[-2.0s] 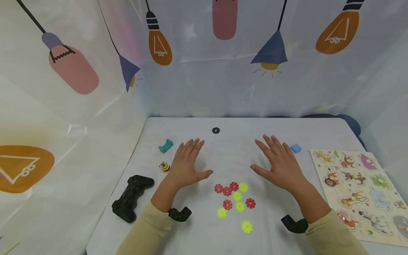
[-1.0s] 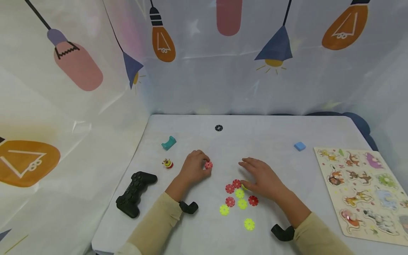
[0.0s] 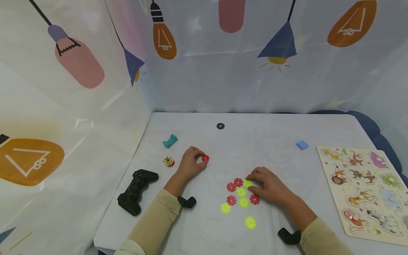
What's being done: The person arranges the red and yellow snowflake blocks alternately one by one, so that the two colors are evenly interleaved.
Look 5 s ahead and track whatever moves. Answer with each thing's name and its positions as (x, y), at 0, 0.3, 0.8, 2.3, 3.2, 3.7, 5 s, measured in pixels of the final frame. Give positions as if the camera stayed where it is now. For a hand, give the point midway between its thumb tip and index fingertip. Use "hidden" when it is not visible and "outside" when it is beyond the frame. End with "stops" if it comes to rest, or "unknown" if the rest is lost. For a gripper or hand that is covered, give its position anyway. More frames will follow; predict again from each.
yellow snowflake block: (247, 183) (247, 182) (230, 161) (213, 158) stops
red snowflake block: (238, 182) (238, 182) (238, 182) (238, 182) (222, 158) stops
right hand: (249, 188) (250, 187) (232, 164) (241, 185) (224, 160) (225, 160) (240, 188)

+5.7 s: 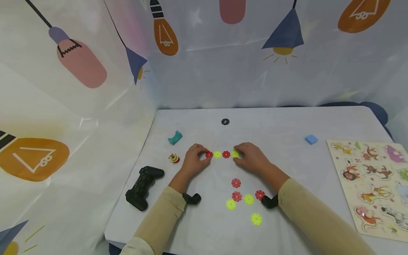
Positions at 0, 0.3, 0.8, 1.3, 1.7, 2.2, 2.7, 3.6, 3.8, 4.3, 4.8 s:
red snowflake block: (236, 183) (236, 183) (236, 182) (245, 152) stops
yellow snowflake block: (249, 199) (249, 199) (249, 199) (249, 199) (249, 199) (249, 199) (250, 198) (254, 153) stops
red snowflake block: (259, 195) (259, 195) (259, 195) (259, 195) (259, 195) (259, 195) (259, 195) (259, 195) (259, 195) (259, 195) (261, 172)
right hand: (235, 156) (237, 179) (236, 186) (245, 153) (245, 154) (249, 182) (250, 202) (255, 154) (256, 154) (262, 195) (261, 175)

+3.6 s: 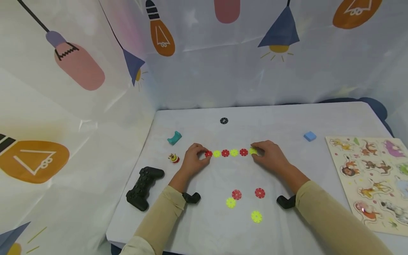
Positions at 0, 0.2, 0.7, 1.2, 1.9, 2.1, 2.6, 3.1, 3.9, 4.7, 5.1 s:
red snowflake block: (259, 193) (259, 193) (259, 193) (260, 170) (263, 152) stops
yellow snowflake block: (231, 203) (231, 203) (231, 203) (231, 203) (231, 203) (231, 203) (231, 203) (230, 202) (275, 150) stops
right hand: (254, 152) (255, 152) (261, 193) (260, 173) (263, 153) (251, 168) (236, 196) (229, 205) (278, 150) (248, 181) (236, 197)

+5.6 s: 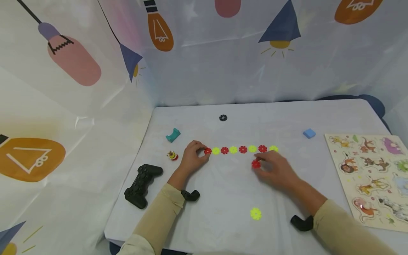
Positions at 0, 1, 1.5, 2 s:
red snowflake block: (256, 164) (286, 150) stops
yellow snowflake block: (256, 214) (256, 214) (256, 214) (303, 151)
right hand: (258, 166) (262, 194) (257, 216) (306, 151)

